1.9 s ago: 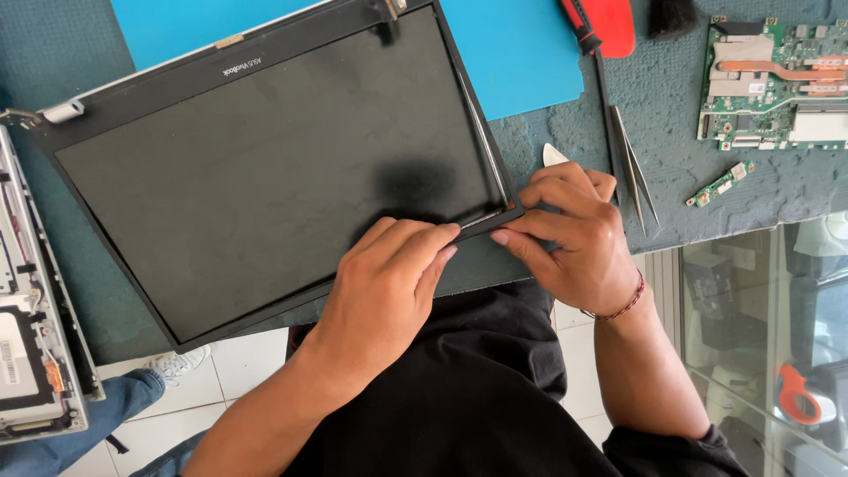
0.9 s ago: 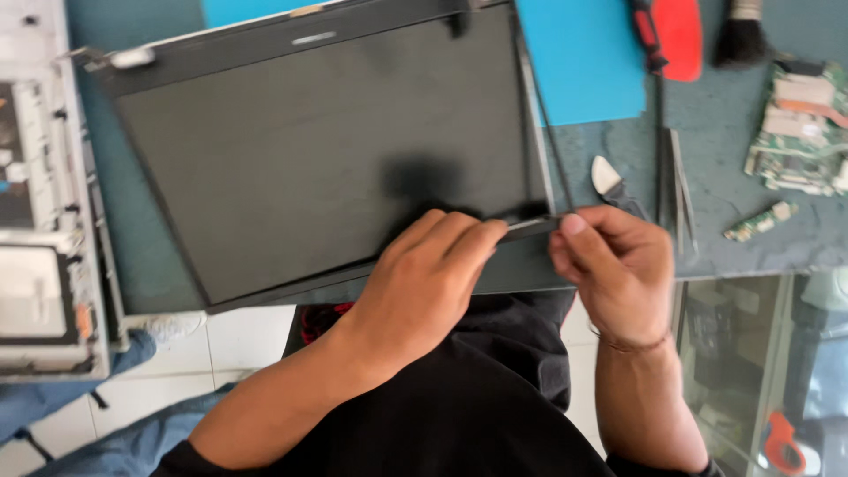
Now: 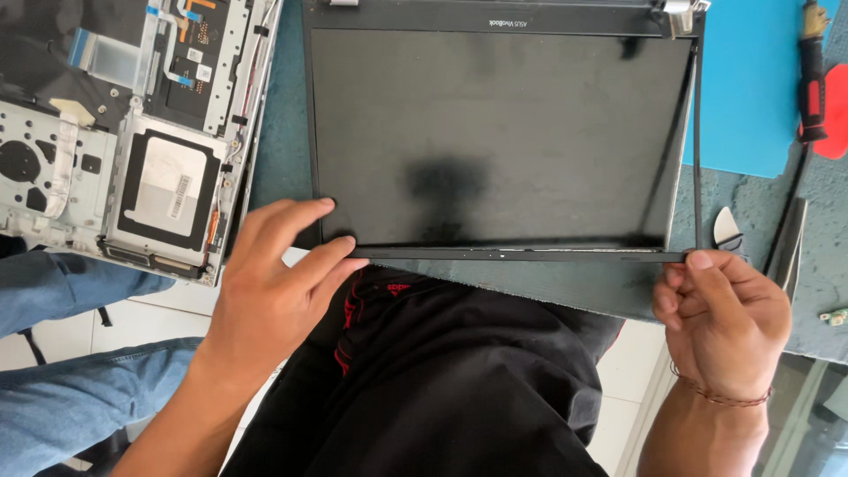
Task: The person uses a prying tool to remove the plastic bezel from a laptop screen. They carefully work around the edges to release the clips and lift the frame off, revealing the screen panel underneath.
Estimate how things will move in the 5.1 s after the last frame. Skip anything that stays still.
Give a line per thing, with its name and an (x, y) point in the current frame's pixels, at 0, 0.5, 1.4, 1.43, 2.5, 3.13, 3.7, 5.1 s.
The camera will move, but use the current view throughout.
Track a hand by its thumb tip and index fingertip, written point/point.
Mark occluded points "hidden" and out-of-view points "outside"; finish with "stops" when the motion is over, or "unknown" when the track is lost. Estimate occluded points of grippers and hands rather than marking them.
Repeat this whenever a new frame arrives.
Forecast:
laptop screen with black bezel: (496, 133) (492, 138) (436, 122) (435, 120) (460, 125) (452, 124) (459, 126) (513, 137)
left hand: (362, 255)/(347, 244) (333, 262)/(333, 236) (294, 242)/(306, 263) (297, 242)/(307, 263) (317, 255)/(316, 256) (329, 259)/(329, 258) (328, 259)/(332, 256) (389, 89)/outside
right hand: (695, 256)/(687, 268) (623, 291)/(598, 303) (318, 256)/(329, 249) (319, 256)/(329, 249) (325, 224)/(341, 212) (304, 208)/(319, 201) (312, 203)/(317, 201) (636, 268)/(593, 246)

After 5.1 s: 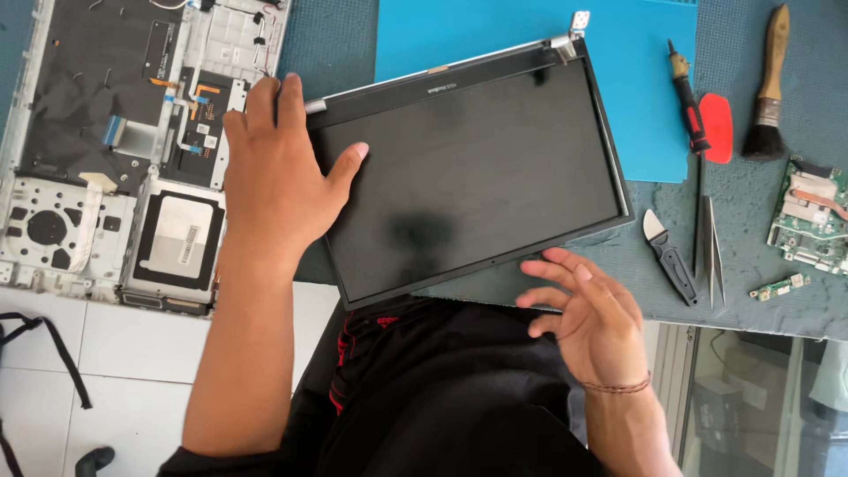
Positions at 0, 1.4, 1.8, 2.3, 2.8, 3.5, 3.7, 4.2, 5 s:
laptop screen with black bezel: (461, 172) (465, 163) (468, 166) (473, 167) (480, 155) stops
left hand: (359, 145)/(290, 80) (347, 268)/(328, 246) (389, 275)/(352, 246) (462, 303)/(453, 318) (489, 313)/(479, 309) (484, 294)/(487, 313) (478, 293)/(487, 318) (496, 295)/(495, 314) (490, 304)/(487, 312)
right hand: (578, 269)/(544, 256) (575, 142)/(577, 126) (586, 181)/(600, 166) (516, 312)/(531, 316) (521, 303)/(523, 298) (521, 294)/(524, 312) (523, 299)/(523, 316) (530, 308)/(524, 311) (519, 302)/(526, 304)

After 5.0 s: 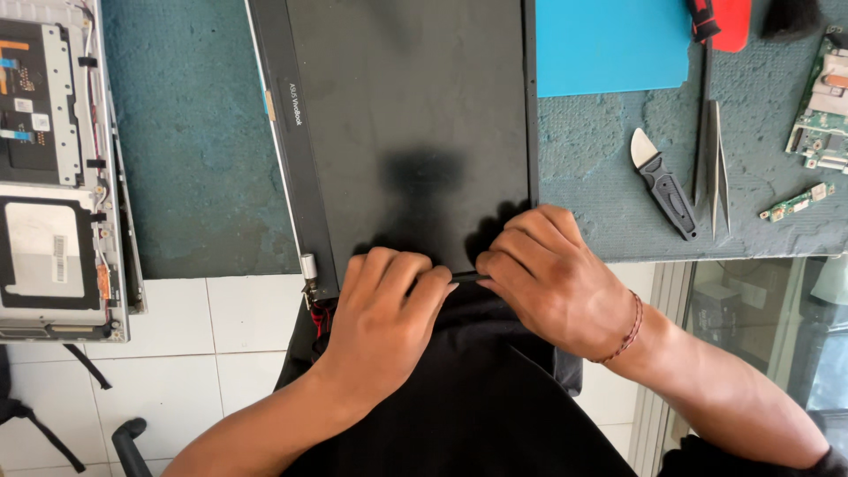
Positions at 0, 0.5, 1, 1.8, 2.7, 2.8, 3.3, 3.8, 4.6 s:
left hand: (445, 272)/(441, 282) (376, 282)/(402, 286) (328, 301)/(315, 288) (318, 298)/(303, 291) (313, 291)/(315, 291) (318, 289)/(317, 290) (323, 294)/(314, 293) (355, 275)/(355, 297) (351, 279)/(357, 286)
right hand: (477, 267)/(485, 268) (474, 272)/(489, 277) (427, 282)/(435, 287) (355, 290)/(399, 295) (374, 273)/(369, 288) (374, 274)/(369, 290) (364, 275)/(366, 282) (377, 291)/(378, 293) (392, 279)/(396, 294)

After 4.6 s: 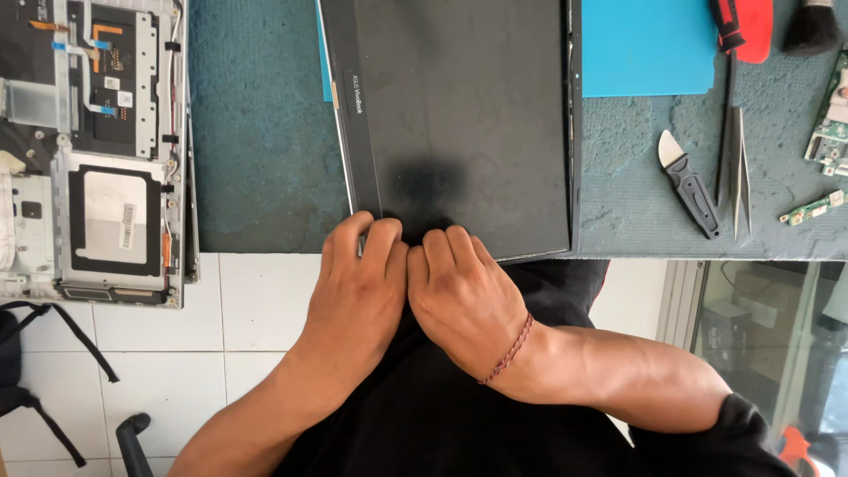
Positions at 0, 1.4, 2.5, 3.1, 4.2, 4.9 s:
laptop screen with black bezel: (460, 87) (459, 84) (459, 88) (457, 90) (435, 92) (432, 95)
left hand: (388, 263)/(395, 269) (399, 274)/(397, 264) (385, 278)/(379, 267) (442, 246)/(433, 236) (541, 251)/(518, 213) (510, 250)/(483, 219)
right hand: (430, 262)/(432, 277) (420, 270)/(424, 269) (431, 277)/(433, 278) (502, 284)/(511, 279) (544, 256)/(551, 219) (527, 254)/(552, 234)

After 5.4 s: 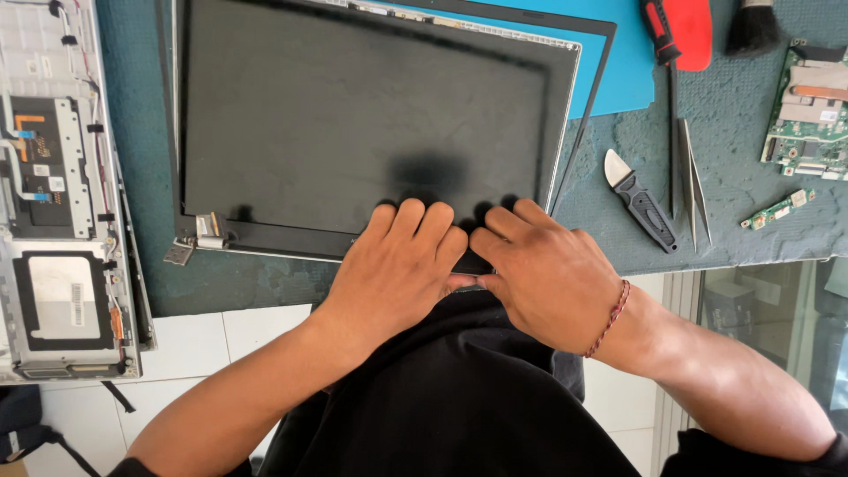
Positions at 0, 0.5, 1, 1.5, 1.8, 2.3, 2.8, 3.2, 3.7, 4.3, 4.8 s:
black-handled prying knife: (640, 200) (640, 200) (640, 200) (640, 200) (640, 200) (641, 197) (603, 191) (456, 221) (409, 221) (366, 207) (391, 229)
left hand: (470, 279)/(434, 248) (480, 278)/(422, 253) (446, 278)/(431, 247) (437, 263)/(428, 255) (439, 267)/(431, 251) (430, 261)/(434, 255) (424, 259)/(410, 242) (393, 273)/(367, 265) (390, 265)/(344, 232) (383, 265)/(339, 235) (383, 269)/(329, 246)
right hand: (483, 280)/(495, 262) (487, 280)/(501, 263) (483, 283)/(492, 249) (465, 270)/(466, 262) (463, 280)/(461, 252) (603, 201)/(637, 174) (591, 202)/(563, 169) (454, 216)/(462, 217) (403, 218)/(411, 215) (336, 207)/(373, 211) (385, 223)/(417, 222)

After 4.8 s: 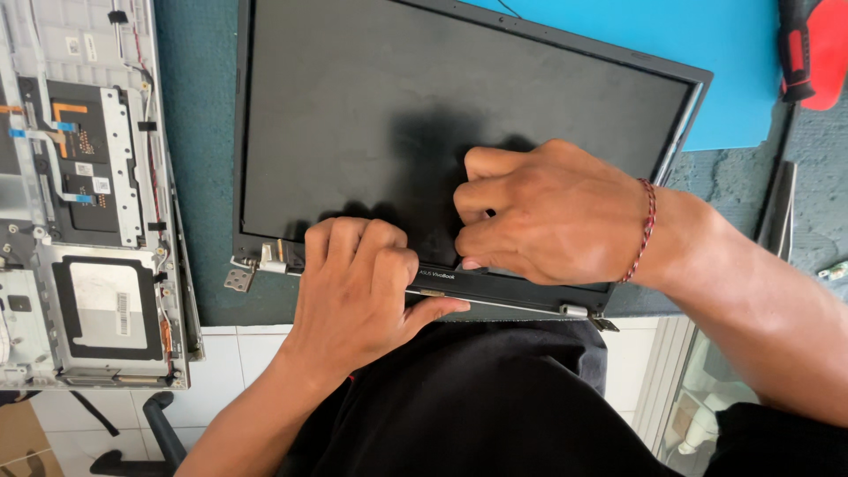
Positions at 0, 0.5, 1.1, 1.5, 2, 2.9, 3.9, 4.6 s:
laptop screen with black bezel: (450, 154) (455, 152) (457, 159) (458, 153) (459, 154) (466, 174) (471, 164) (466, 164)
black-handled prying knife: (464, 254) (459, 253) (481, 234) (723, 205) (665, 202) (695, 199) (692, 179) (706, 161)
left hand: (463, 306)/(401, 272) (471, 308)/(417, 259) (472, 308)/(419, 257) (254, 146)/(213, 104) (224, 137)/(210, 122) (424, 90)/(431, 2) (426, 24)/(413, 11) outside
right hand: (463, 252)/(498, 254) (460, 261)/(496, 246) (476, 227)/(496, 215) (637, 200)/(698, 186) (646, 206)/(669, 205) (660, 201)/(682, 198) (665, 184)/(680, 190) (670, 164)/(682, 180)

